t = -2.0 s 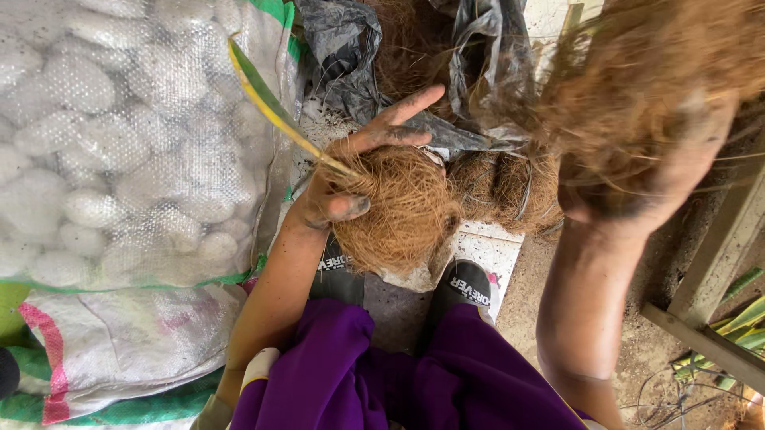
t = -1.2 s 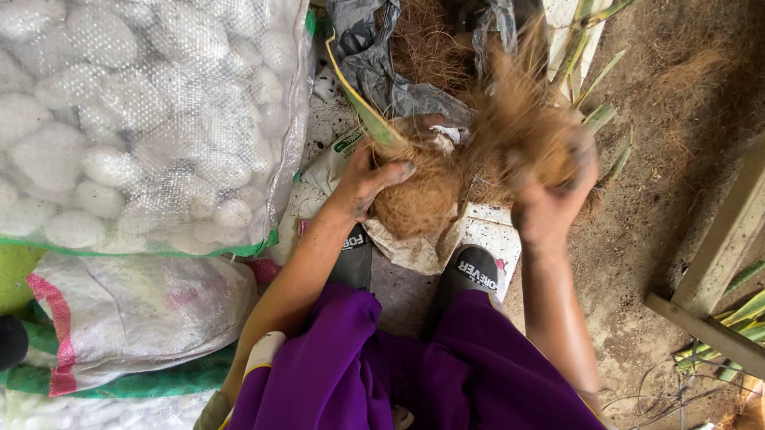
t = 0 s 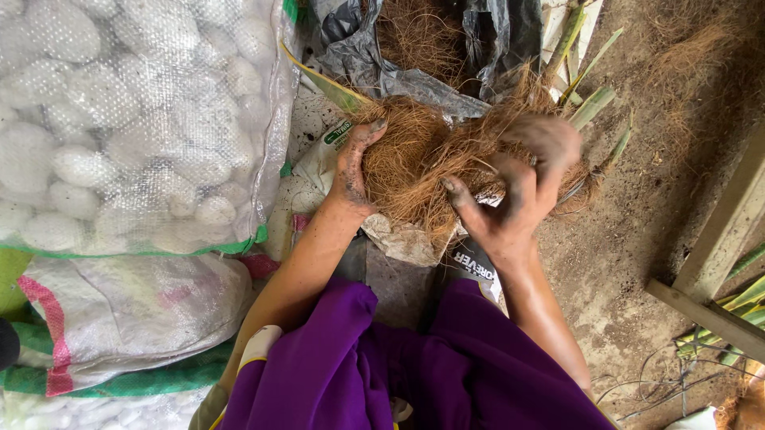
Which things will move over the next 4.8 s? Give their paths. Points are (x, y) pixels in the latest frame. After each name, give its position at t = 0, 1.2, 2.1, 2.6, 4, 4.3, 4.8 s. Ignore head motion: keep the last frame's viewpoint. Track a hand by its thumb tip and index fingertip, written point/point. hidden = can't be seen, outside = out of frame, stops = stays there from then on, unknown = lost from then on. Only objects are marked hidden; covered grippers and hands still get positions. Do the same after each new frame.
coir-wrapped snake plant ball: (409, 155) (501, 146) (451, 161) (441, 154) (440, 159) (454, 143) (446, 132)
left hand: (365, 126)/(399, 118) (373, 147)/(374, 81) (393, 159)/(430, 133) (411, 151)/(409, 128) (441, 139)/(443, 124) (420, 97)/(451, 99) (437, 124)/(432, 97)
right hand: (448, 177)/(483, 158) (541, 160)/(505, 116) (499, 179)/(523, 133) (417, 188)/(464, 120) (501, 141)/(508, 102) (478, 192)/(549, 121) (413, 199)/(512, 116)

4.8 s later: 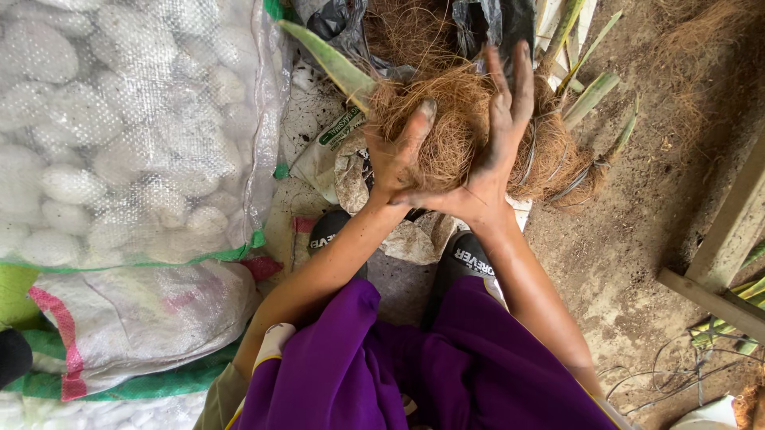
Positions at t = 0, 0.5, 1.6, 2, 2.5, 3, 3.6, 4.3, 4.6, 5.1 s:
coir-wrapped snake plant ball: (440, 129) (453, 146) (438, 146) (439, 138) (435, 155) (445, 162) (436, 156) (401, 151) (391, 151) (400, 152)
left hand: (431, 121)/(427, 92) (453, 143)/(422, 59) (401, 110)/(430, 104) (387, 100)/(413, 96) (414, 135)/(419, 114) (418, 162)/(428, 114) (400, 138)/(391, 109) (369, 147)/(387, 108) (350, 129)/(379, 108) (344, 142)/(386, 99)
right hand: (408, 198)/(502, 112) (479, 132)/(471, 101) (430, 204)/(481, 131) (408, 236)/(466, 209) (416, 215)/(465, 141) (462, 174)/(467, 115) (417, 207)/(451, 142) (424, 149)/(423, 114) (437, 64)/(429, 44) (458, 44)/(472, 15)

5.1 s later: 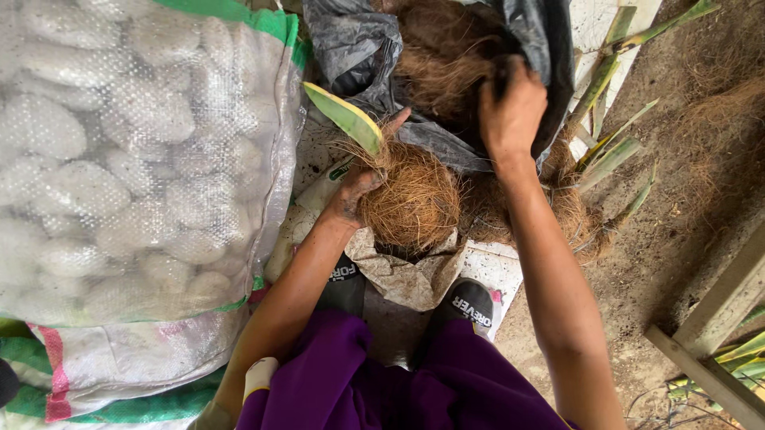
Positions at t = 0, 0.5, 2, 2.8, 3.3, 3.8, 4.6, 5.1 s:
coir-wrapped snake plant ball: (410, 197) (409, 199) (410, 168) (425, 153) (403, 129) (422, 161) (422, 177) (424, 184)
handful of brown coconut fiber: hidden hidden (475, 74) (518, 83) (713, 44) (522, 185) (465, 171) (468, 182)
left hand: (355, 188)/(401, 137) (362, 181)/(393, 140) (366, 137)/(413, 115) (367, 134)/(427, 94) (368, 101)/(386, 96) (368, 127)/(402, 118) (362, 158)/(394, 136) (366, 157)/(395, 139)
right hand: (481, 84)/(499, 57) (432, 98)/(428, 82) (512, 73)/(514, 50) (513, 80)/(515, 93) (741, 80)/outside (553, 177)/(551, 158) (453, 203)/(497, 154) (477, 231)/(474, 199)

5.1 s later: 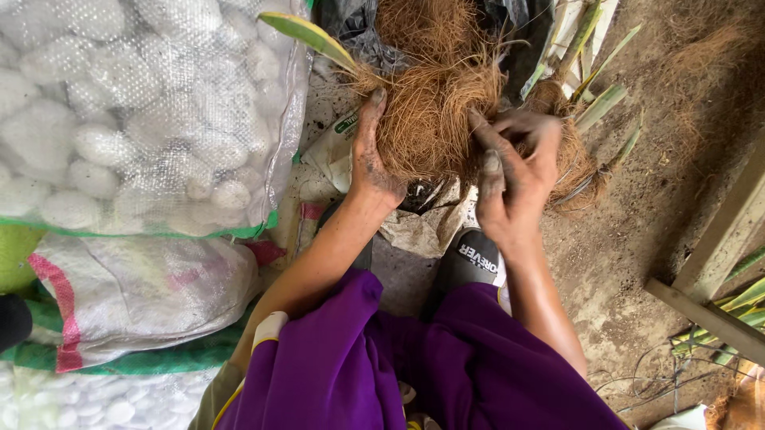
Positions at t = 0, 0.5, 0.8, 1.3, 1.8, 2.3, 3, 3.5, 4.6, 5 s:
coir-wrapped snake plant ball: (428, 122) (437, 134) (439, 140) (428, 141) (449, 144) (433, 158) (634, 4) (566, 55) (452, 180) (446, 164)
left hand: (370, 104)/(397, 91) (378, 95)/(416, 88) (383, 109)/(424, 100) (386, 137)/(406, 121) (400, 142)/(394, 73) (404, 142)/(431, 122) (488, 33)/outside outside (427, 150)/(416, 125) (425, 147)/(420, 125)
right hand: (482, 151)/(477, 124) (506, 189)/(517, 153) (457, 167)/(450, 124) (393, 191)/(450, 106) (475, 159)/(476, 95) (473, 160)/(503, 82) (658, 53)/outside (746, 82)/outside (538, 144)/(518, 114) (489, 157)/(490, 112)

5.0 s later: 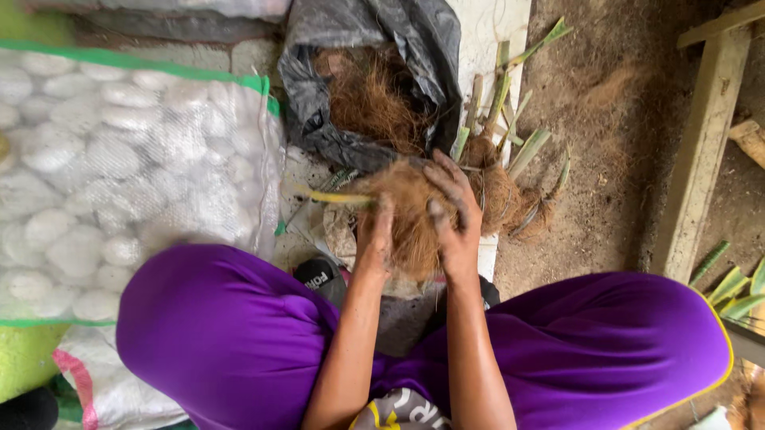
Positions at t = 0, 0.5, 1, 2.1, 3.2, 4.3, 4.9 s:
coir-wrapped snake plant ball: (409, 215) (415, 211) (409, 210) (441, 221) (438, 221) (422, 211) (421, 210)
left hand: (390, 203)/(387, 184) (395, 192)/(398, 176) (379, 181)/(405, 171) (403, 233)/(416, 174) (411, 200)/(417, 187) (385, 179)/(393, 172) (372, 169)/(395, 167)
right hand: (434, 207)/(432, 170) (494, 217)/(476, 172) (423, 275)/(443, 185) (477, 204)/(485, 175) (475, 197)/(496, 155) (469, 218)/(454, 168) (494, 233)/(475, 169)

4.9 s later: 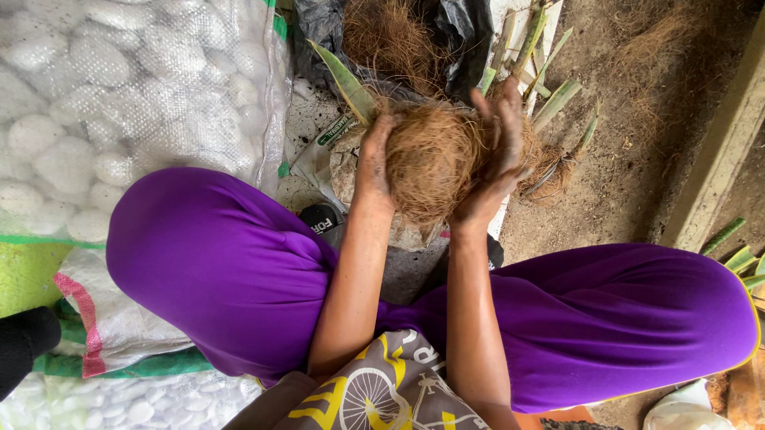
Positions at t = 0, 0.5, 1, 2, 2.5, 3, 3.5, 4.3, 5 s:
coir-wrapped snake plant ball: (433, 160) (437, 148) (460, 164) (437, 155) (438, 145) (444, 158) (448, 163) (448, 170) (452, 153)
left hand: (384, 111)/(409, 112) (400, 130)/(399, 101) (420, 139)/(409, 80) (418, 129)/(420, 114) (386, 119)/(408, 112) (429, 142)/(429, 113) (406, 137)/(423, 134) (431, 155)/(434, 117) (425, 140)/(422, 88)
right hand: (511, 184)/(498, 114) (434, 154)/(456, 117) (510, 141)/(488, 134) (464, 141)/(477, 101) (495, 127)/(529, 76) (480, 158)/(478, 129) (490, 158)/(536, 109) (497, 168)/(470, 132) (473, 164)/(470, 128)

